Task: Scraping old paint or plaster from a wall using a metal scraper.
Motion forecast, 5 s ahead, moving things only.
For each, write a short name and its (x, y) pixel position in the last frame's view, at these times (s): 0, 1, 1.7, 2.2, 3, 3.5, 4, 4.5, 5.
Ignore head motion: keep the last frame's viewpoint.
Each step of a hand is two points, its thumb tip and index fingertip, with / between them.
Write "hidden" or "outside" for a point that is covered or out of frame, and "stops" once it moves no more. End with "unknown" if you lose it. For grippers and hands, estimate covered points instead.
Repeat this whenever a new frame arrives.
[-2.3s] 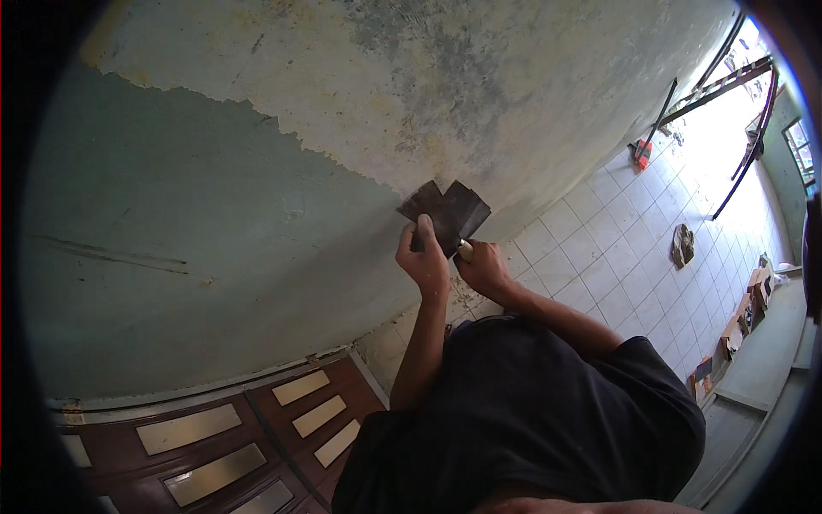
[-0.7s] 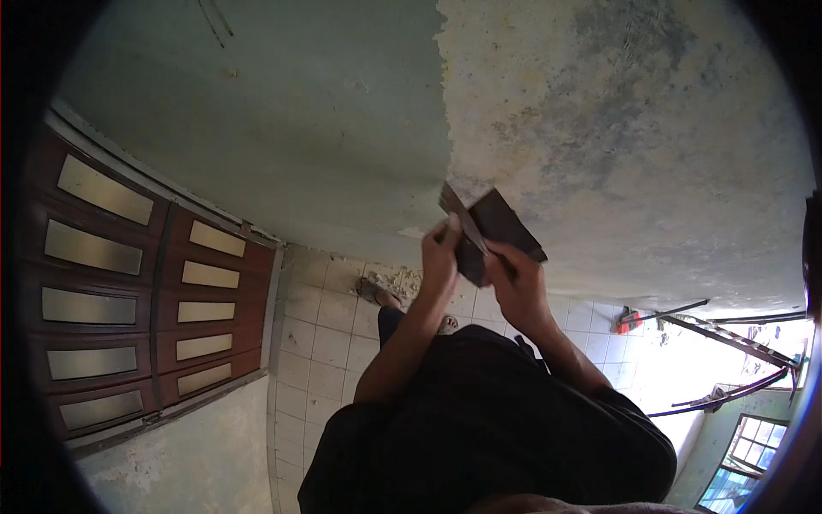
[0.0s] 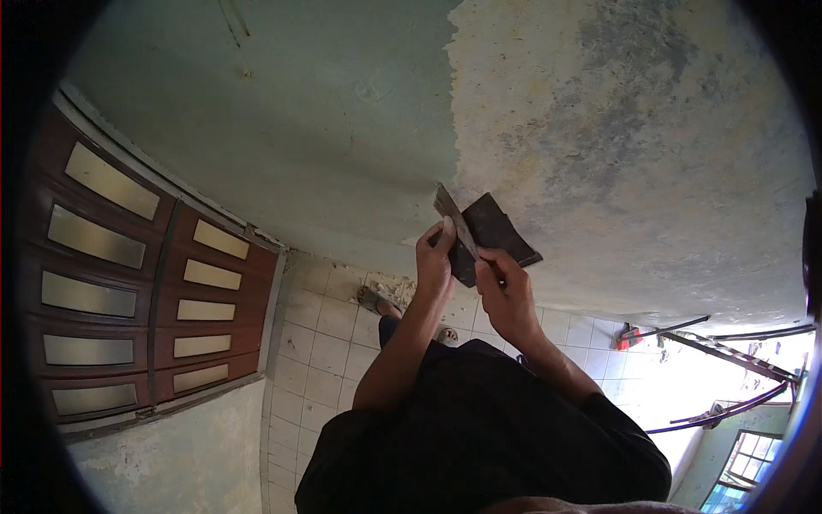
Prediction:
metal paint scraper: (465, 235) (477, 238) (479, 237) (436, 209) (461, 221) (486, 235) (434, 211) (431, 214) (404, 193)
dark folded sandpaper sheet: (493, 238) (504, 243) (506, 239) (469, 214) (492, 226) (514, 245) (468, 212) (461, 219) (440, 200)
left hand: (453, 218)/(467, 226) (449, 218)/(461, 223) (450, 216)/(464, 222) (428, 200)/(441, 207) (449, 204)/(463, 216) (458, 209)/(470, 223) (427, 195)/(442, 207) (414, 201)/(431, 212) (397, 187)/(415, 197)
right hand: (486, 264)/(482, 255) (487, 263)/(481, 253) (491, 261)/(482, 251) (460, 241)/(455, 228) (484, 252)/(479, 238) (494, 260)/(486, 246) (461, 242)/(456, 226) (451, 247)/(445, 233) (428, 228)/(422, 214)

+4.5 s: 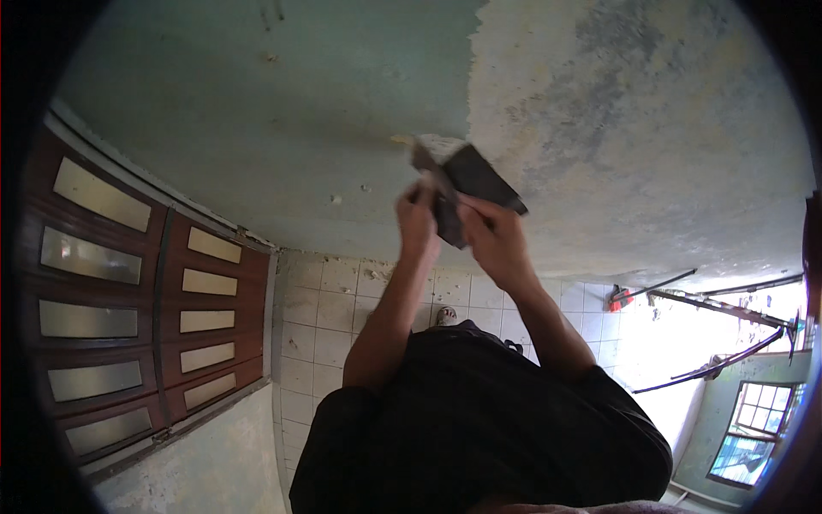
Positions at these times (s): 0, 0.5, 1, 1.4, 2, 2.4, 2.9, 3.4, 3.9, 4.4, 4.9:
metal paint scraper: (443, 184) (416, 166) (359, 160) (314, 157) (341, 167) (330, 166) (359, 179) (343, 168) (291, 148) (303, 163) (313, 159)
dark folded sandpaper sheet: (471, 186) (450, 170) (400, 161) (352, 151) (373, 165) (363, 162) (385, 181) (371, 165) (325, 140) (334, 158) (344, 155)
left hand: (425, 174)/(440, 183) (407, 162)/(423, 171) (354, 157)/(373, 156) (317, 156)/(330, 151) (335, 161)/(353, 167) (319, 158)/(339, 159) (338, 167)/(354, 173) (327, 160)/(344, 164) (292, 149)/(305, 143) (299, 158)/(315, 154) (299, 153)/(316, 154)
right hand: (467, 210)/(458, 199) (444, 195)/(435, 183) (390, 185)/(386, 172) (336, 173)/(334, 158) (361, 191)/(355, 178) (350, 190)/(346, 175) (352, 195)/(349, 185) (341, 193)/(341, 182) (308, 168)/(304, 157) (307, 182)/(307, 171) (310, 178)/(309, 171)

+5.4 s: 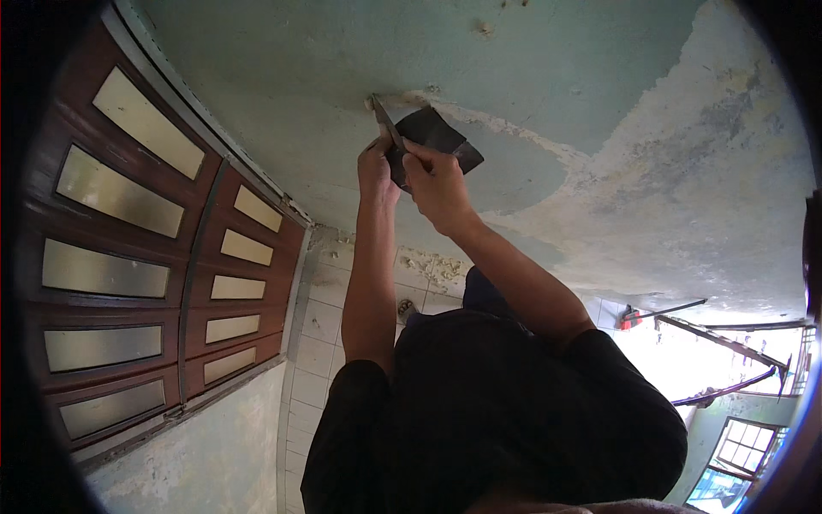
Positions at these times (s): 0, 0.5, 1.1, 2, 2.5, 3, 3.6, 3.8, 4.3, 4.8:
metal paint scraper: (394, 135) (404, 142) (391, 124) (372, 121) (506, 214) (557, 239) (566, 232) (556, 238) (540, 226) (551, 231)
dark folded sandpaper sheet: (432, 139) (439, 144) (429, 126) (410, 121) (496, 232) (512, 255) (537, 263) (531, 261) (501, 254) (494, 231)
left hand: (390, 136)/(406, 130) (386, 136)/(400, 132) (384, 121)/(399, 126) (369, 120)/(384, 119) (481, 207)/(480, 210) (496, 240)/(497, 230) (536, 267)/(533, 253) (527, 265)/(523, 255) (499, 252)/(497, 244) (514, 220)/(510, 200)
right hand: (413, 158)/(405, 144) (413, 159)/(407, 147) (414, 146)/(406, 137) (395, 140)/(388, 131) (517, 241)/(525, 214) (541, 259)/(549, 257) (559, 257)/(565, 250) (553, 266)/(559, 258) (520, 254)/(539, 247) (534, 247)/(540, 252)

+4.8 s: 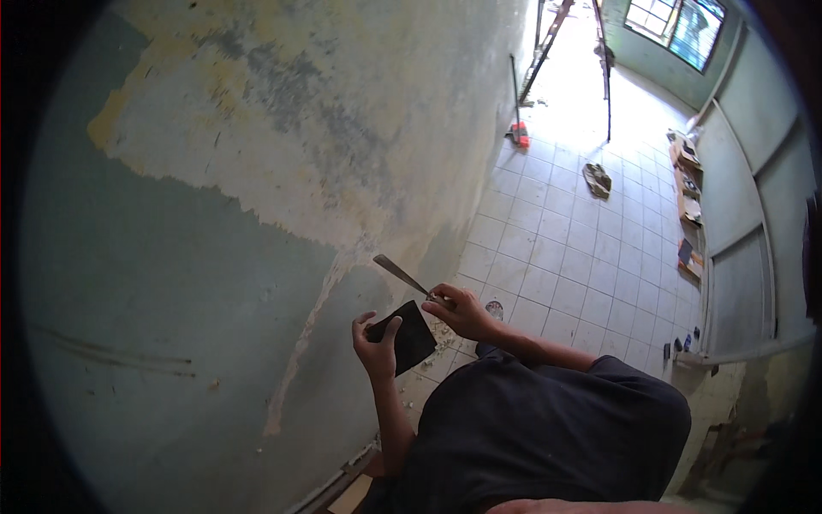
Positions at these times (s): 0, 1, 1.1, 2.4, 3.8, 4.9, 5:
metal paint scraper: (414, 284) (381, 289) (380, 292) (383, 282) (386, 288) (375, 271) (382, 286)
dark folded sandpaper sheet: (405, 338) (391, 310) (389, 311) (398, 284) (403, 291) (396, 274) (403, 289)
left hand: (396, 319)/(378, 313) (366, 282)/(368, 294) (366, 282)/(368, 293) (365, 271)/(369, 281) (368, 281)/(375, 291) (357, 262)/(367, 280) (363, 275)/(371, 292)
right hand: (425, 308)/(433, 297) (402, 306)/(407, 327) (402, 308)/(407, 329) (401, 297)/(406, 322) (406, 308)/(412, 333) (397, 297)/(402, 321) (403, 307)/(408, 329)

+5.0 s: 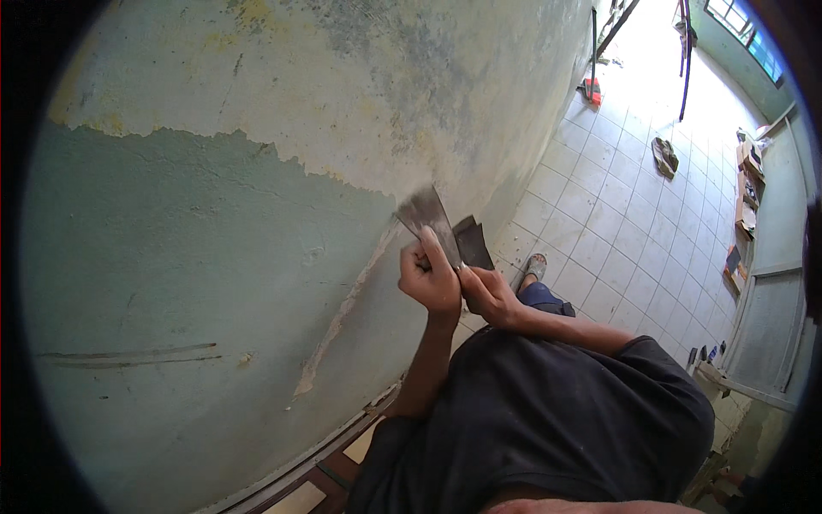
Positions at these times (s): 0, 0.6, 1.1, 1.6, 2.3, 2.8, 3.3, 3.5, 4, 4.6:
metal paint scraper: (444, 242) (445, 246) (431, 195) (468, 228) (467, 190) (456, 195) (437, 212) (417, 231) (428, 232) (409, 252)
dark folded sandpaper sheet: (469, 249) (470, 253) (461, 197) (485, 270) (507, 227) (502, 228) (494, 238) (480, 247) (485, 250) (472, 263)
left hand: (425, 229)/(432, 248) (425, 234)/(434, 251) (402, 189)/(415, 210) (437, 232)/(450, 245) (440, 196)/(454, 192) (430, 202)/(450, 196) (422, 220)/(438, 215) (413, 239)/(426, 229) (416, 234)/(431, 225) (415, 256)/(418, 248)
right hand: (465, 269)/(466, 291) (468, 270)/(467, 293) (457, 231)/(462, 254) (506, 246)/(494, 229) (510, 181)/(482, 179) (503, 186)/(473, 184) (483, 195)/(452, 194) (470, 213)/(443, 213) (481, 215)/(454, 214) (452, 232)/(424, 233)

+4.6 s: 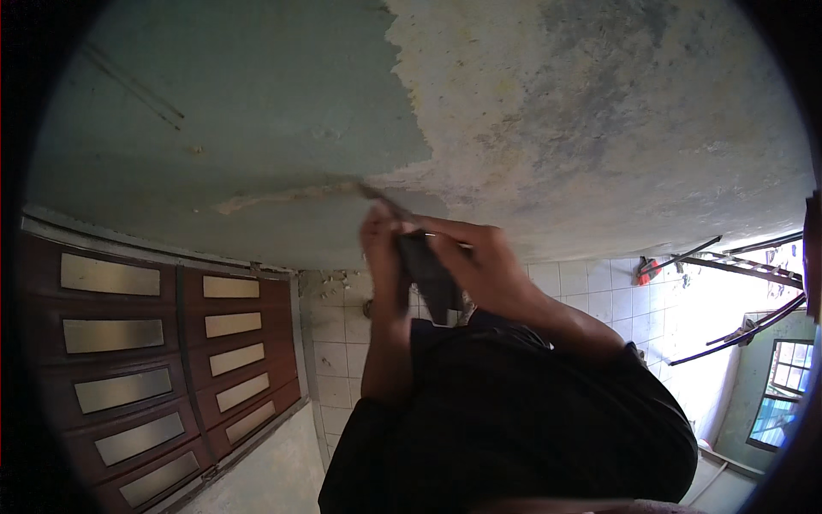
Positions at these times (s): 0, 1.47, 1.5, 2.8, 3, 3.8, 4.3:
metal paint scraper: (399, 213) (315, 219) (315, 220) (285, 233) (270, 238) (301, 231) (271, 228)
dark folded sandpaper sheet: (430, 274) (352, 279) (351, 280) (321, 284) (304, 287) (337, 283) (305, 282)
left hand: (400, 221)/(409, 217) (314, 213)/(331, 225) (316, 216)/(332, 228) (277, 221)/(285, 226) (259, 223)/(275, 228) (287, 215)/(303, 226) (261, 213)/(284, 230)
right hand: (442, 241)/(424, 216) (354, 246)/(342, 227) (356, 251)/(344, 231) (294, 257)/(284, 240) (284, 257)/(274, 242) (319, 257)/(317, 242) (286, 256)/(285, 238)

